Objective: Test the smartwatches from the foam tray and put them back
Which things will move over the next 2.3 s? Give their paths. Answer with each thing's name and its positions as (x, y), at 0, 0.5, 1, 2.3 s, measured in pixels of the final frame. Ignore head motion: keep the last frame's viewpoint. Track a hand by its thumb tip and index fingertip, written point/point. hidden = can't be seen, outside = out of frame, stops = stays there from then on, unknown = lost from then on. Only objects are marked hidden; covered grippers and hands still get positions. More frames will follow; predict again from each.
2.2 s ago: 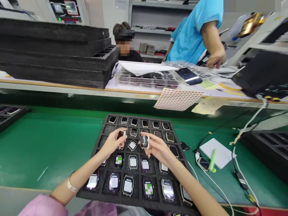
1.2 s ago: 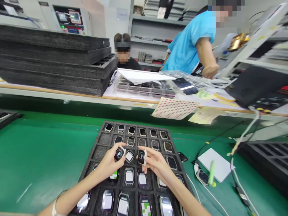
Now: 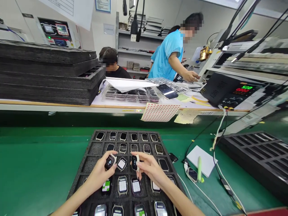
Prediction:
silver smartwatch: (135, 163) (132, 162) stops
right hand: (136, 162)/(131, 152) (134, 163)/(129, 152) (133, 162)/(128, 151) (131, 168)/(129, 154)

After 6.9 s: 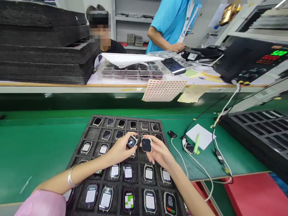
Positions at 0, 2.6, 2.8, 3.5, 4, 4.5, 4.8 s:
silver smartwatch: (131, 142) (129, 150) (135, 148) (135, 146) (136, 147) (138, 152) (138, 152)
silver smartwatch: (146, 145) (150, 152) (149, 149) (150, 148) (150, 151) (162, 155) (165, 156)
left hand: (135, 146)/(138, 135) (140, 152)/(136, 142) (142, 154)/(139, 142) (137, 150)/(138, 141) (138, 151)/(139, 141) (145, 153)/(142, 147) (145, 154)/(142, 147)
right hand: (150, 143)/(144, 136) (158, 157)/(146, 143) (154, 151)/(146, 141) (152, 149)/(148, 138) (149, 159)/(149, 138) (161, 160)/(158, 147) (162, 145)/(159, 137)

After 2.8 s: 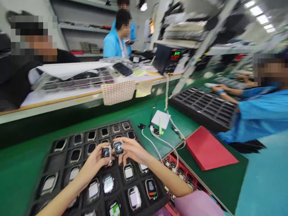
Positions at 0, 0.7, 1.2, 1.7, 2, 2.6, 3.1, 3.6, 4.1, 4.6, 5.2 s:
silver smartwatch: (106, 153) (106, 152) (107, 152) (109, 155) (109, 156) (123, 152) stops
silver smartwatch: (118, 148) (120, 147) (121, 148) (135, 147) stops
silver smartwatch: hidden (116, 138) (116, 138) (116, 138) (116, 138) (116, 138) (121, 138) (119, 137) (100, 130) (98, 135) (100, 136)
silver smartwatch: (131, 136) (131, 136) (131, 136) (131, 136) (131, 136) (130, 133) (130, 134) (130, 129) (113, 122) (115, 129) (114, 132)
left hand: (112, 155)/(110, 146) (108, 154)/(108, 144) (108, 155)/(109, 144) (113, 153)/(112, 149) (113, 154)/(112, 149) (127, 161)/(126, 149) (121, 137)/(121, 134) (124, 132)/(122, 133) (108, 128)/(107, 125) (103, 137)/(104, 127) (105, 138)/(107, 131)
right hand: (121, 147)/(114, 142) (121, 146)/(116, 137) (120, 157)/(117, 137) (134, 152)/(129, 141) (132, 138)/(128, 132) (130, 135)/(128, 132) (130, 135)/(129, 129) (128, 128)/(131, 129) (114, 120)/(111, 116) (116, 126)/(111, 123) (115, 128)/(111, 126)

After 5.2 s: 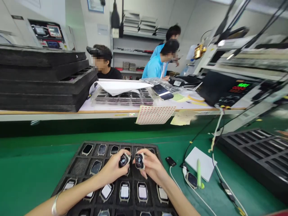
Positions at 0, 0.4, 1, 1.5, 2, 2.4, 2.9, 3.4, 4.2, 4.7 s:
silver smartwatch: (124, 160) (125, 159) (125, 162) (122, 166) (124, 160) (125, 155) (124, 154) (124, 155) (129, 164) (141, 169)
silver smartwatch: (140, 161) (143, 162) (142, 164) (145, 169) (147, 169) (140, 157) (138, 155) (137, 155) (152, 166) (152, 171)
right hand: (143, 159)/(139, 153) (145, 161)/(140, 154) (144, 163)/(137, 155) (144, 170)/(137, 158) (144, 170)/(136, 157) (141, 157)/(136, 149) (140, 156)/(136, 145) (136, 164)/(135, 145) (154, 169)/(153, 155) (157, 172)/(154, 163)

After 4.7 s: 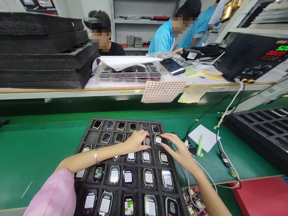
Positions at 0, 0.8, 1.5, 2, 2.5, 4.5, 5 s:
silver smartwatch: hidden (122, 139) (122, 134) (121, 129) (119, 130) hidden hidden
silver smartwatch: hidden (132, 141) (132, 135) (132, 125) (130, 128) hidden hidden
left hand: (150, 147)/(150, 136) (124, 138)/(123, 137) (124, 128)/(126, 125) (126, 132)/(127, 124) (124, 135)/(123, 122) unknown
right hand: (163, 143)/(160, 136) (133, 142)/(133, 138) (129, 134)/(133, 137) (137, 122)/(131, 116) (134, 125)/(129, 119) unknown

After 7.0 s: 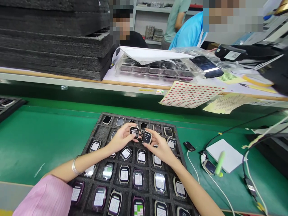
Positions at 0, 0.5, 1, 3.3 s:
silver smartwatch: (134, 133) (135, 134) (131, 136) (121, 136)
silver smartwatch: (107, 120) (107, 120) (107, 120) (110, 129)
silver smartwatch: (115, 134) (115, 134) hidden (123, 131)
left hand: (137, 133)/(137, 126) (139, 134)/(138, 128) (133, 142)/(135, 132) (117, 133)/(116, 122)
right hand: (145, 143)/(144, 129) (144, 143)/(142, 131) (142, 143)/(140, 133) (123, 130)/(122, 121)

